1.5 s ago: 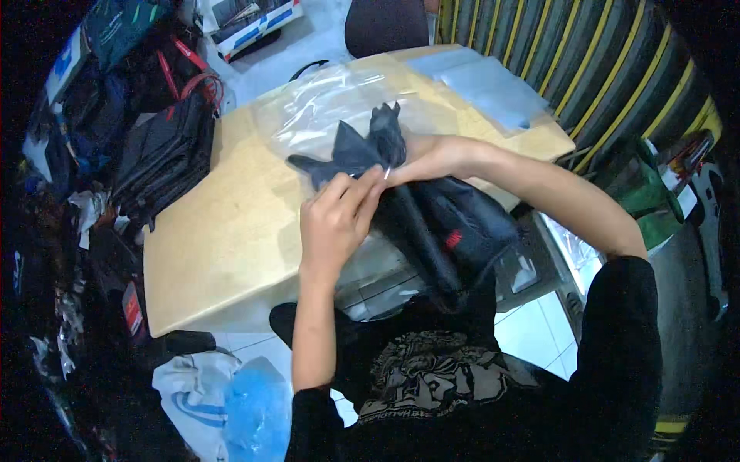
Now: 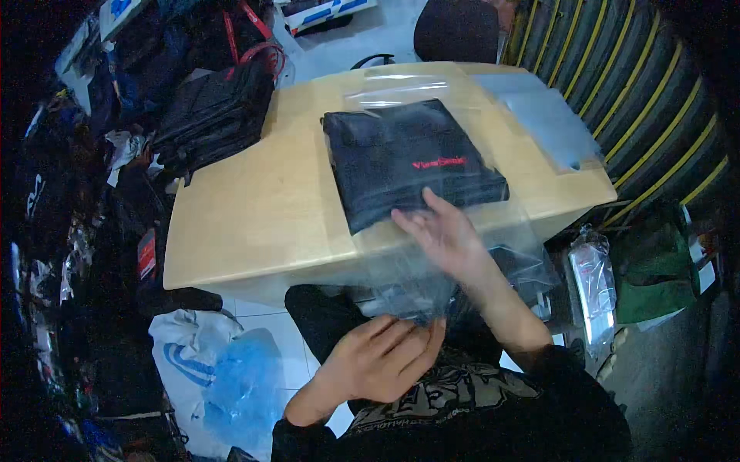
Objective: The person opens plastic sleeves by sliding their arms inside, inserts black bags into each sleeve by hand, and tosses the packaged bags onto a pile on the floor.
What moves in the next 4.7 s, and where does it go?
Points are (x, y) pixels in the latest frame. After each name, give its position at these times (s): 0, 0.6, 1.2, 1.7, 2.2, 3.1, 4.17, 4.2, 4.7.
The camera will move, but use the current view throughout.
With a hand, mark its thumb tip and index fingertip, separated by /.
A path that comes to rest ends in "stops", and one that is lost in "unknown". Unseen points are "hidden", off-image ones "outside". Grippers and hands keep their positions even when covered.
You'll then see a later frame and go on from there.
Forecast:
black ViewSonic bag: (407, 162) (383, 162) (398, 167) (390, 157) (393, 162) (397, 208) (291, 262) (285, 263) (222, 327)
clear plastic sleeve: (425, 208) (406, 204) (414, 205) (406, 200) (411, 206) (403, 225) (303, 276) (298, 277) (240, 332)
folded clear plastic sleeves: (410, 95) (410, 95) (410, 95) (410, 95) (410, 95) (410, 95) (386, 168) (389, 167) (398, 128)
left hand: (417, 345)/(434, 321) (355, 117)/(343, 106) (364, 108)/(347, 104) (358, 168)/(344, 149) (350, 309)/(347, 304) (352, 292)/(356, 291) (290, 341)/(283, 328) (289, 346)/(280, 331) (256, 405)/(240, 391)
right hand: (429, 194)/(412, 203) (421, 170)/(402, 145) (403, 98)/(410, 88) (457, 160)/(462, 134) (506, 257)/(505, 256) (506, 255)/(496, 256) (428, 195)/(434, 181) (421, 190)/(430, 168) (416, 141)/(417, 119)

